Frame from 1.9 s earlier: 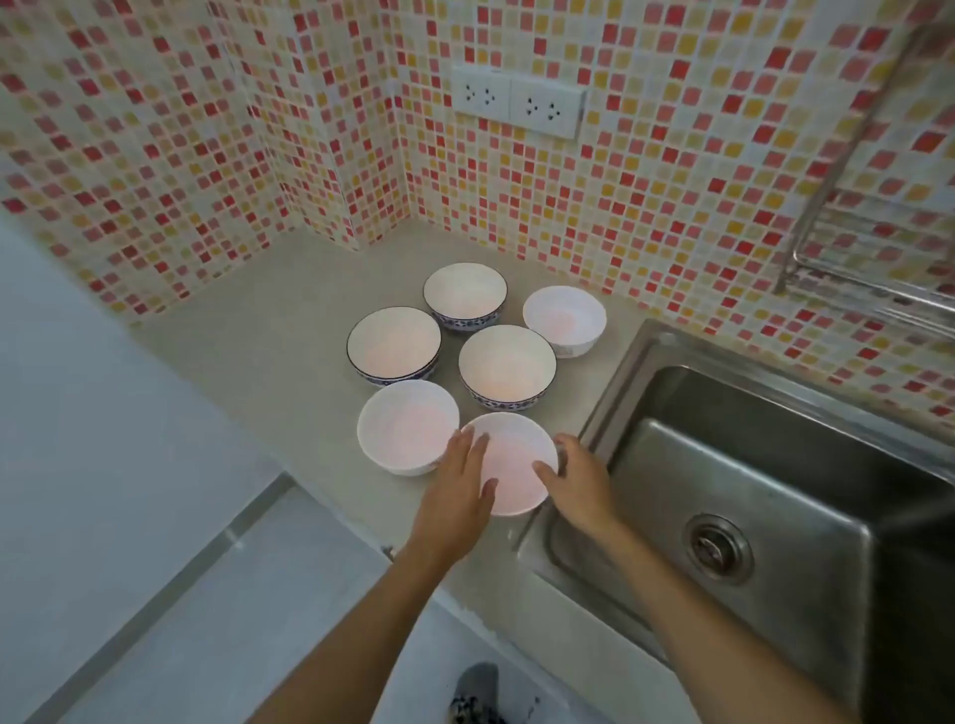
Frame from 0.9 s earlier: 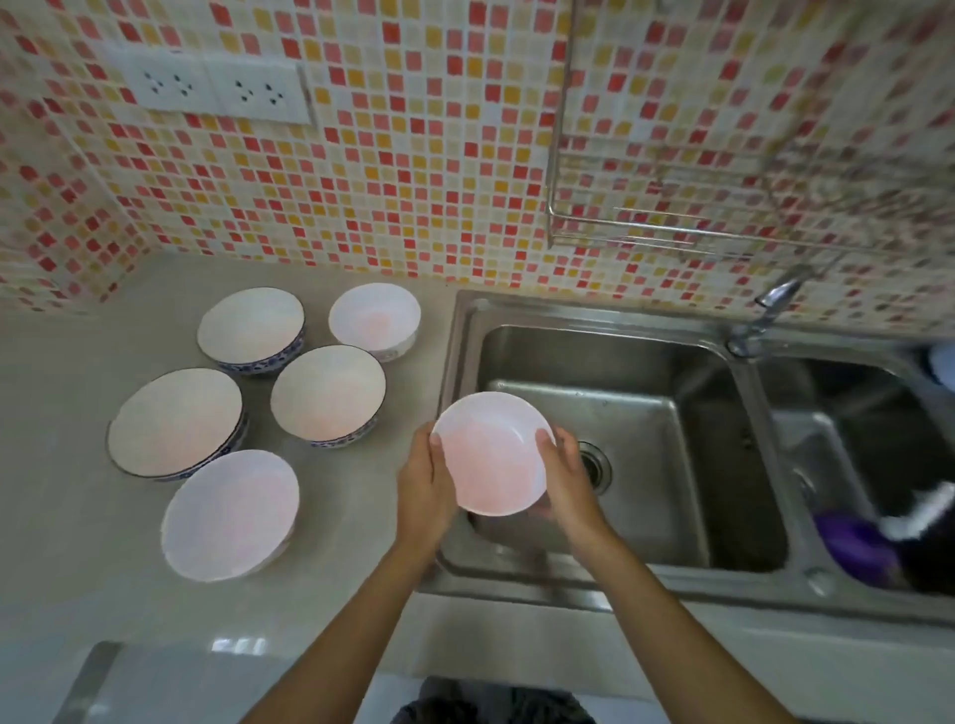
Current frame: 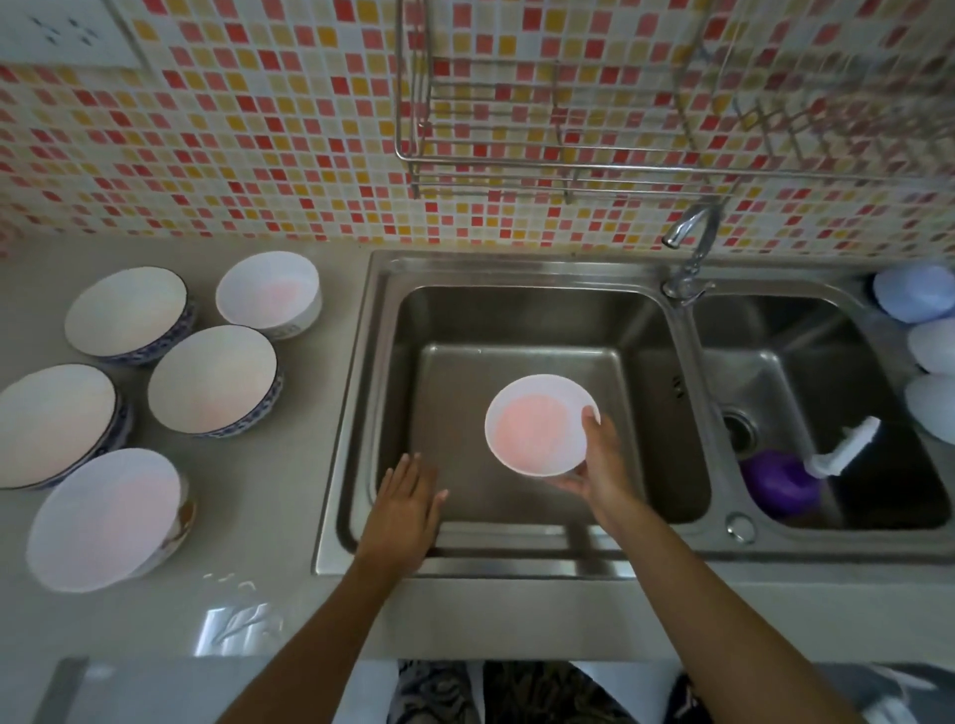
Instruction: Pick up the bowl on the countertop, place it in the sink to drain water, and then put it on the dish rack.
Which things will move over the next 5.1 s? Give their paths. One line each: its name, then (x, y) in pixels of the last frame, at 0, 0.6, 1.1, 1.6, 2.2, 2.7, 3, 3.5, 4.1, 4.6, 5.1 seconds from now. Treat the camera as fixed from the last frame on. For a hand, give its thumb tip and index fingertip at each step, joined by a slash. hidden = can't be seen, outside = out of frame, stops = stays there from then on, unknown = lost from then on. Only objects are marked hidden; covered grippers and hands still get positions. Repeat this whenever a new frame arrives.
white bowl with bear print: (540, 425) (558, 440) (542, 441) (546, 448) (625, 312) (673, 188) (659, 64) (598, 96) (613, 113) (639, 106) (639, 106)
left hand: (443, 488)/(431, 462) (444, 492)/(430, 463) (441, 494)/(429, 460) (442, 495)/(429, 459) (537, 238)/(543, 176) (564, 179)/(539, 110) (574, 179)/(547, 108) (579, 159)/(545, 96) (579, 161)/(545, 100) (489, 242)/(478, 161) (57, 450)/outside
right hand: (581, 411)/(582, 408) (555, 446)/(591, 426) (541, 481)/(570, 428) (558, 499)/(571, 435) (667, 330)/(681, 306) (783, 197)/(751, 177) (740, 49)/outside (642, 137)/(636, 31) (621, 131)/(632, 66) (557, 146)/(581, 76) (148, 434)/(142, 374)

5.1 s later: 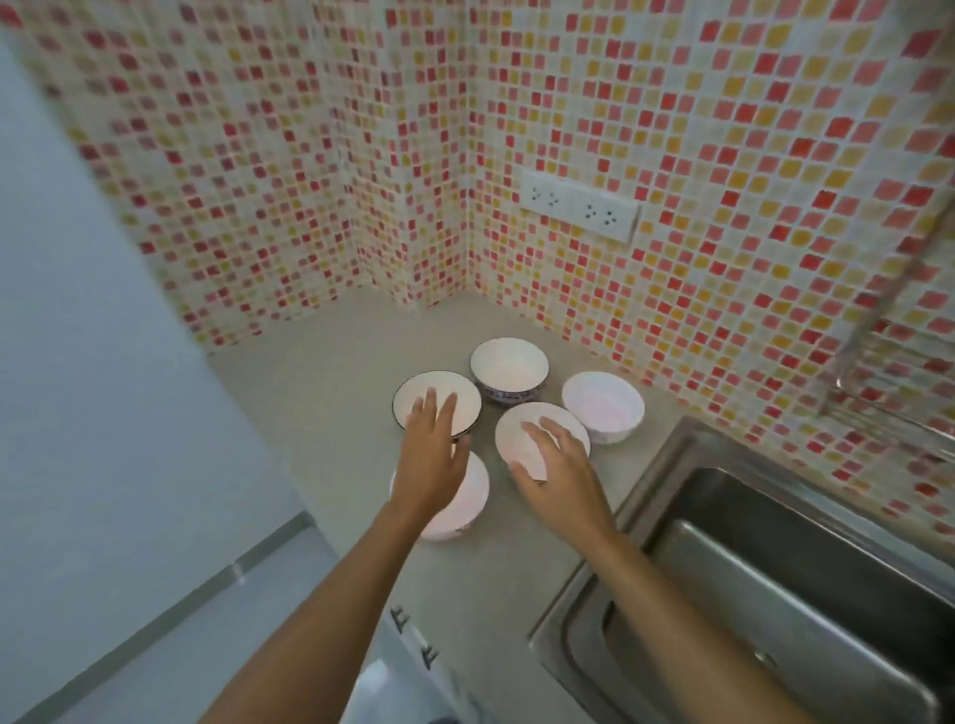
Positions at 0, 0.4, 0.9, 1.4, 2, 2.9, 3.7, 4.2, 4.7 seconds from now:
white bowl with green cartoon print: (452, 499) (431, 491) (465, 517) (640, 624) outside outside (910, 723) outside outside
left hand: (462, 436)/(451, 396) (398, 472)/(380, 451) (420, 495)/(433, 470) (604, 567)/(617, 552) (694, 715)/(665, 650) outside/(661, 658) outside/(673, 650) (863, 489)/(868, 426) (917, 480)/(908, 404)
right hand: (512, 461)/(525, 422) (448, 500)/(477, 466) (501, 544)/(501, 513) (671, 678)/(666, 628) outside outside outside outside outside

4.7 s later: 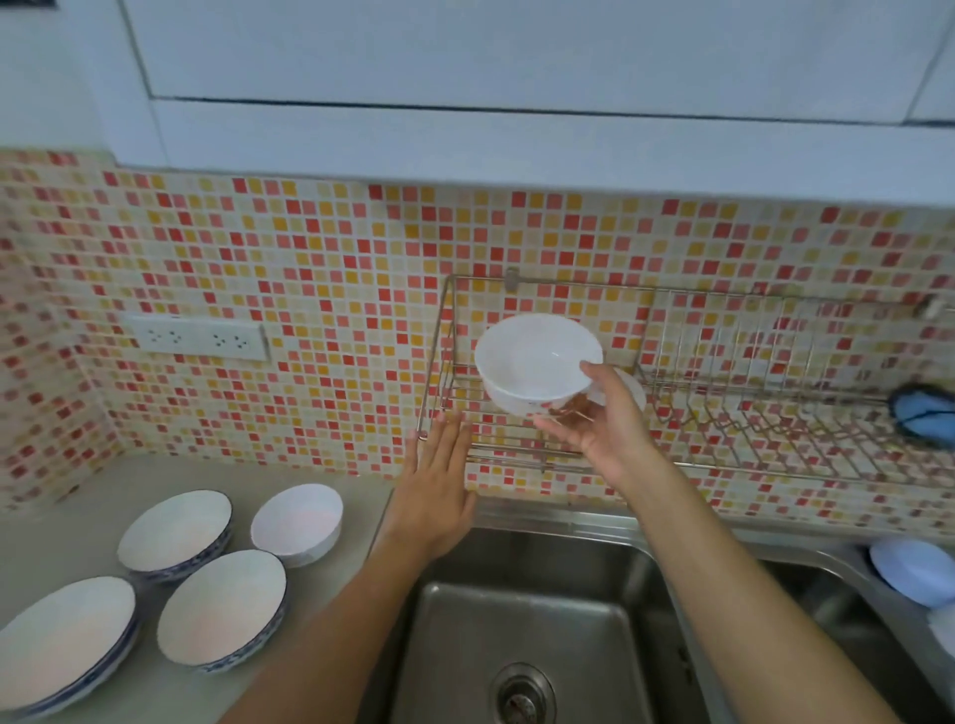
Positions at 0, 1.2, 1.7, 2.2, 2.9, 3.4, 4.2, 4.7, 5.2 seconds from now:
white bowl with green cartoon print: (537, 363) (496, 391) (502, 396) stops
white bowl with bear and red dots: (297, 524) (297, 524) (297, 524) (297, 524) (308, 503) (350, 509) (566, 624) (577, 648) (562, 621)
left hand: (487, 476)/(472, 419) (481, 473)/(465, 412) (450, 479)/(434, 426) (264, 479)/(249, 457) (273, 501)/(270, 475) (318, 487)/(321, 463) outside/(431, 713) outside/(417, 709) outside/(412, 707)
right hand: (571, 370)/(575, 362) (505, 411)/(488, 375) (492, 404)/(498, 369) (303, 487)/(310, 460) (320, 522)/(335, 499) (360, 531)/(380, 500) (590, 654)/(602, 614) (577, 664)/(604, 617) (549, 672)/(596, 603)

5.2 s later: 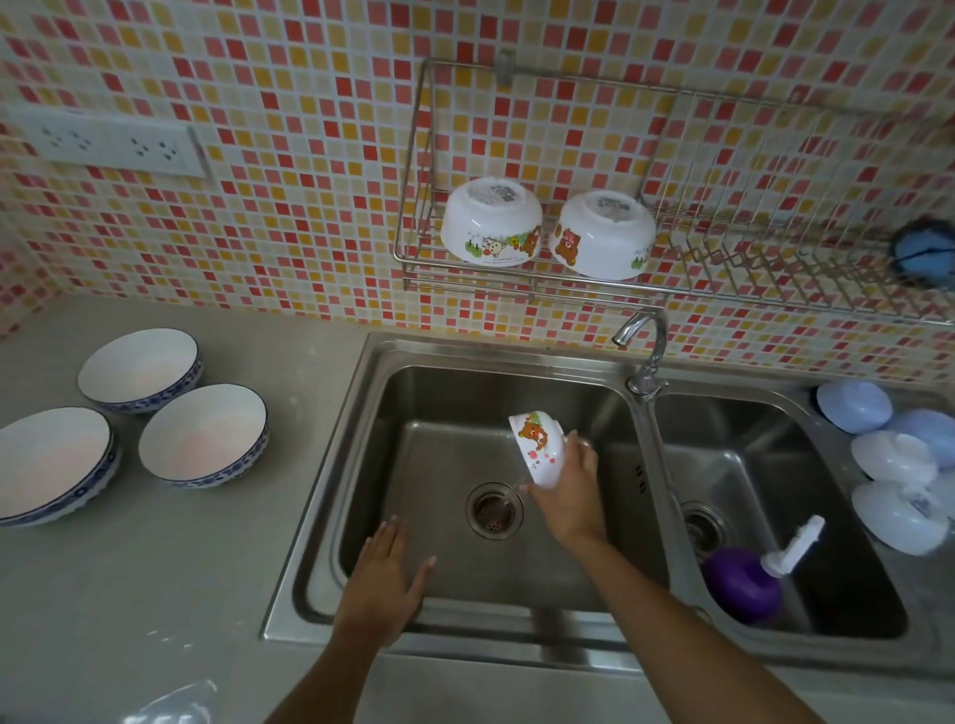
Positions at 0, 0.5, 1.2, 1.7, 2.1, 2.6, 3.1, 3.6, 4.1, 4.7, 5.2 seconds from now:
white bowl with bear and red dots: (539, 448) (522, 465) (558, 429) (571, 328) (558, 167) (501, 196) (494, 209) (487, 213) stops
left hand: (432, 559)/(400, 515) (431, 557)/(399, 516) (448, 448)/(429, 391) (468, 277)/(451, 227) (479, 281)/(457, 230) (472, 280)/(452, 224) (469, 277)/(451, 221) (496, 244)/(474, 192) (513, 227)/(496, 186) (380, 240)/(361, 184) (178, 392)/(158, 375)
right hand: (525, 487)/(572, 433) (530, 504)/(541, 437) (586, 432)/(589, 424) (636, 310)/(598, 316) (592, 162)/(626, 139) (511, 249)/(491, 176) (509, 238)/(486, 182) (563, 239)/(612, 200) (586, 244)/(605, 211) (511, 218)/(543, 171) (239, 404)/(261, 367)

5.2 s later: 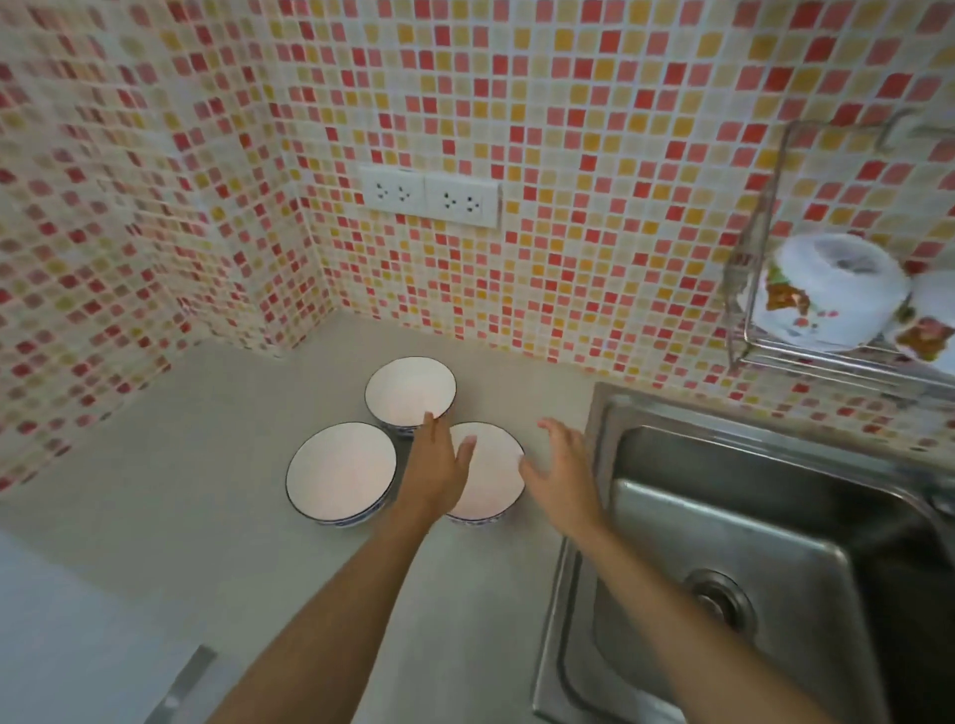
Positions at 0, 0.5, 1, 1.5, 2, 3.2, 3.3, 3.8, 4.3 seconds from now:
blue-patterned ceramic bowl: (483, 472) (474, 481) (606, 487) (800, 580) (848, 622) (813, 633) (813, 637) (894, 627) outside
left hand: (469, 436)/(444, 414) (444, 475)/(425, 449) (552, 445)/(557, 446) (734, 533)/(725, 529) (718, 679)/(666, 623) (694, 677)/(663, 631) (690, 677)/(663, 632) (774, 606)/(726, 538) (893, 392)/(895, 326)
right hand: (522, 460)/(538, 424) (518, 508)/(508, 479) (640, 524)/(638, 486) (837, 630)/(807, 589) (868, 660)/(864, 635) (834, 698)/(843, 622) (831, 703)/(844, 625) (948, 645)/(932, 638) outside

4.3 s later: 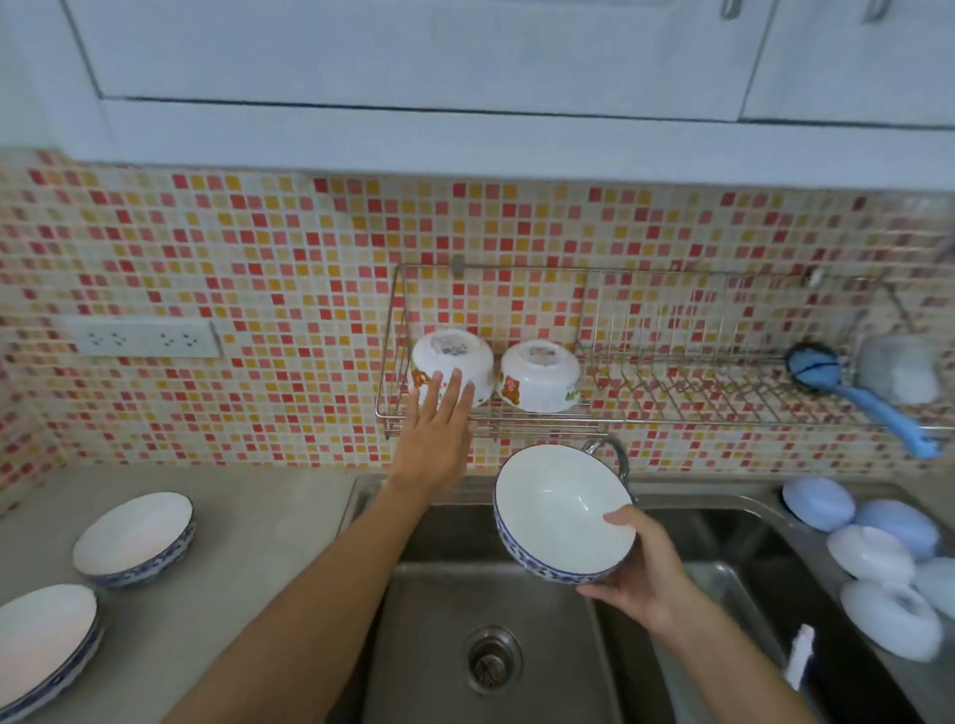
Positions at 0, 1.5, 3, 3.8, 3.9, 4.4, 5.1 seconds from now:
blue-patterned ceramic bowl: (563, 514) (541, 337) (538, 380) (553, 377) (586, 372) stops
left hand: (473, 421)/(465, 377) (484, 428)/(467, 379) (537, 392)/(525, 359) (472, 369)/(455, 329) (439, 361)/(422, 322) (50, 545)/(29, 517) outside
right hand: (595, 523)/(584, 513) (544, 373)/(561, 300) (532, 386)/(568, 342) (535, 368)/(566, 342) (493, 360)/(517, 330) (146, 540)/(147, 522) (89, 654)/(100, 630)

